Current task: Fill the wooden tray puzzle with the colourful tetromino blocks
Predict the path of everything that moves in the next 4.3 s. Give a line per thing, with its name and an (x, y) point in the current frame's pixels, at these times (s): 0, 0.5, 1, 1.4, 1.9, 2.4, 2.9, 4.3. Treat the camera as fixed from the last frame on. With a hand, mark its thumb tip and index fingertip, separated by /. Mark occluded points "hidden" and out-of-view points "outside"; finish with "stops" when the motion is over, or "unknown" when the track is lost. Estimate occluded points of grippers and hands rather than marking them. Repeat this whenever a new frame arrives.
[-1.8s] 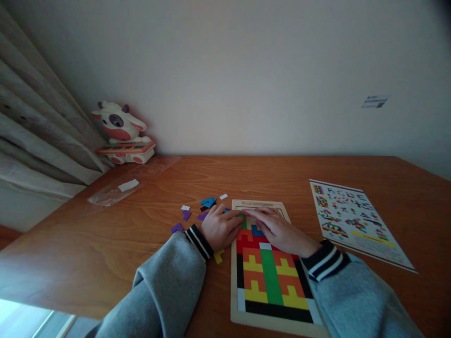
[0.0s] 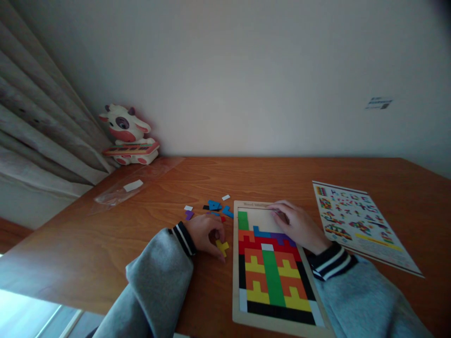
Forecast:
yellow T-shaped block: (222, 248) (223, 225) (249, 220) (253, 218) (250, 223) stops
blue L-shaped block: (215, 205) (215, 205) (215, 205) (215, 205) (215, 205) (215, 205) (215, 205) (247, 211)
left hand: (225, 263)/(221, 242) (222, 226)/(227, 227) (246, 227)/(256, 219) (238, 232)/(253, 220) (238, 233)/(250, 225) (239, 233)/(250, 229) (231, 219)/(237, 211) (243, 211)/(251, 204)
right hand: (274, 213)/(267, 209) (274, 212)/(267, 210) (255, 221)/(250, 217) (257, 216)/(251, 211) (253, 220)/(247, 216) (255, 220)/(250, 218) (259, 214)/(255, 212) (249, 207)/(246, 206)

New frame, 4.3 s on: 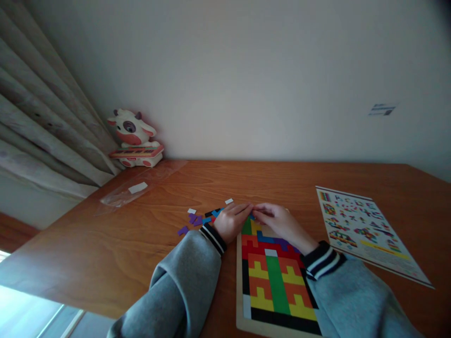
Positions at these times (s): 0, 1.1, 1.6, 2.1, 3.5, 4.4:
blue stepped block: hidden hidden (222, 215) (218, 215) (223, 203) (287, 213)
red block: hidden hidden hidden (211, 218) (217, 208) (229, 211)
left hand: (247, 216)/(255, 208) (232, 215)/(238, 209) (220, 222)/(222, 212) (215, 219)/(221, 214) (224, 208)/(227, 204) (239, 213)/(239, 210)
right hand: (253, 211)/(249, 210) (260, 214)/(255, 213) (261, 217)/(256, 216) (281, 201)/(277, 200) (272, 213)/(270, 211) (284, 205)/(279, 206)

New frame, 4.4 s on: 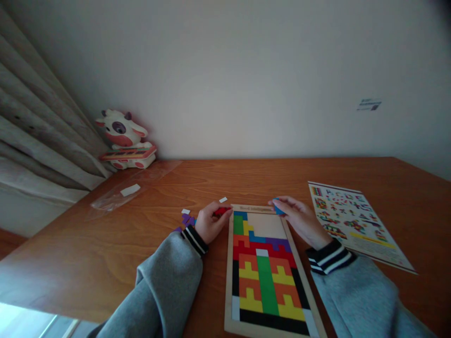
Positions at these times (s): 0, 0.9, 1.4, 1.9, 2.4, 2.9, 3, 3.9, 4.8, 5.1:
blue stepped block: (278, 209) (276, 232) stops
blue L-shaped block: hidden hidden hidden (225, 216) (225, 216) (223, 210) (230, 214) (278, 197) (269, 216) (272, 215)
red block: (222, 210) (219, 207) (218, 214) (218, 219) (218, 221) (215, 219) (220, 225) hidden hidden hidden
left hand: (232, 212)/(232, 208) (230, 208)/(230, 207) (231, 219)/(233, 218) (220, 216)/(224, 214) (219, 220)/(225, 218) (219, 214)/(225, 213) (225, 218)/(232, 216) (242, 237)/(251, 238) stops
right hand: (275, 202)/(271, 203) (274, 229)/(270, 223) (275, 225)/(276, 230) (276, 218)/(275, 222) (277, 213)/(275, 217) (279, 204)/(276, 206) (273, 208)/(269, 210) (285, 198)/(284, 199) (269, 212)/(271, 205) (272, 214)/(273, 209)

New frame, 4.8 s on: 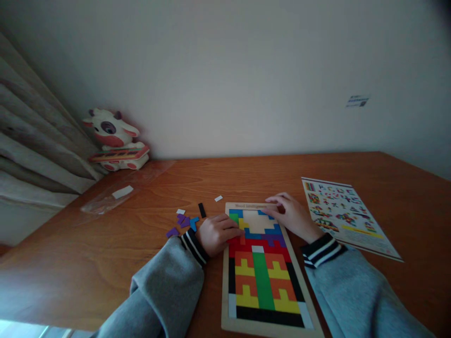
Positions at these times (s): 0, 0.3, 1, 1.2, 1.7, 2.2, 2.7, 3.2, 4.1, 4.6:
red block: hidden hidden (236, 242) (236, 242) (265, 201) (274, 206) (274, 206) (271, 216) (267, 221) (271, 224)
left hand: (239, 237)/(245, 233) (240, 236)/(244, 233) (247, 260)/(234, 245) (243, 259)/(237, 245) (226, 219)/(227, 214) (185, 229)/(185, 216) (179, 234)/(180, 219) (199, 230)/(204, 226) (235, 232)/(241, 231) (235, 232)/(241, 231)
right hand: (263, 209)/(265, 202) (266, 211)/(267, 205) (238, 250)/(236, 245) (238, 247)/(239, 245) (270, 202)/(265, 197) (275, 209)/(273, 204) (278, 209)/(274, 204) (270, 219)/(268, 217) (266, 226)/(262, 219) (270, 223)/(267, 216)

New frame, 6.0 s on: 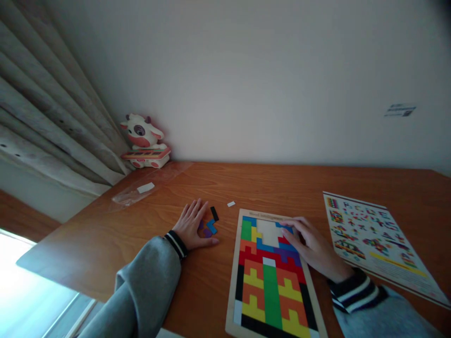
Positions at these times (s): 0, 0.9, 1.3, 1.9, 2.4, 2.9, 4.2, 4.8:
blue T-shaped block: (211, 226) (229, 214) (230, 211) stops
purple block: hidden (222, 219) (223, 219) hidden hidden (227, 225) (251, 214) (252, 218)
purple block: hidden hidden hidden (248, 220) (257, 223) (274, 228) (289, 215) (288, 218)
purple block: (206, 232) (227, 217) stops
black bar block: (214, 213) (225, 207) stops
left hand: (214, 244)/(208, 203) (219, 222)/(222, 217) (217, 212)/(220, 212) (249, 215)/(247, 212) (248, 229)/(249, 221) (232, 232)/(234, 221) (254, 218)/(257, 212) (256, 220)/(261, 218)
right hand: (285, 231)/(281, 226) (286, 230)/(282, 226) (288, 228)/(283, 226) (259, 227)/(254, 222) (264, 225)/(261, 224) (278, 227)/(272, 221) (289, 217)/(289, 208) (285, 220)/(283, 216)

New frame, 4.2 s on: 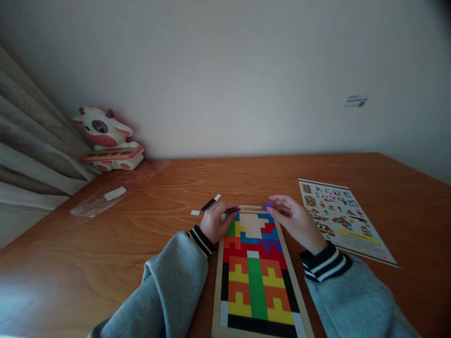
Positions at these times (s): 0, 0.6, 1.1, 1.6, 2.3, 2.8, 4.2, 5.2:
purple block: (233, 209) (234, 214) (235, 216) (236, 217) (245, 219) (254, 217) (267, 203) (260, 213)
purple block: (268, 206) (268, 209) (262, 219) (265, 219) (266, 223) (266, 223) (266, 223) hidden
black bar block: (208, 205) (208, 205) (208, 205) (208, 205) (208, 205) (208, 205) (250, 215) (248, 215)
left hand: (236, 214)/(239, 207) (237, 215)/(243, 212) (237, 217)/(245, 215) (238, 218)/(244, 215) (243, 223)/(245, 217) (233, 214)/(236, 206) (248, 216)/(253, 213) (239, 225)/(244, 215)
right hand: (269, 208)/(269, 199) (266, 211)/(264, 207) (262, 225)/(257, 227) (261, 221)/(258, 218) (254, 223)/(251, 217) (259, 220)/(258, 221) (269, 207)/(267, 199) (264, 213)/(258, 210)

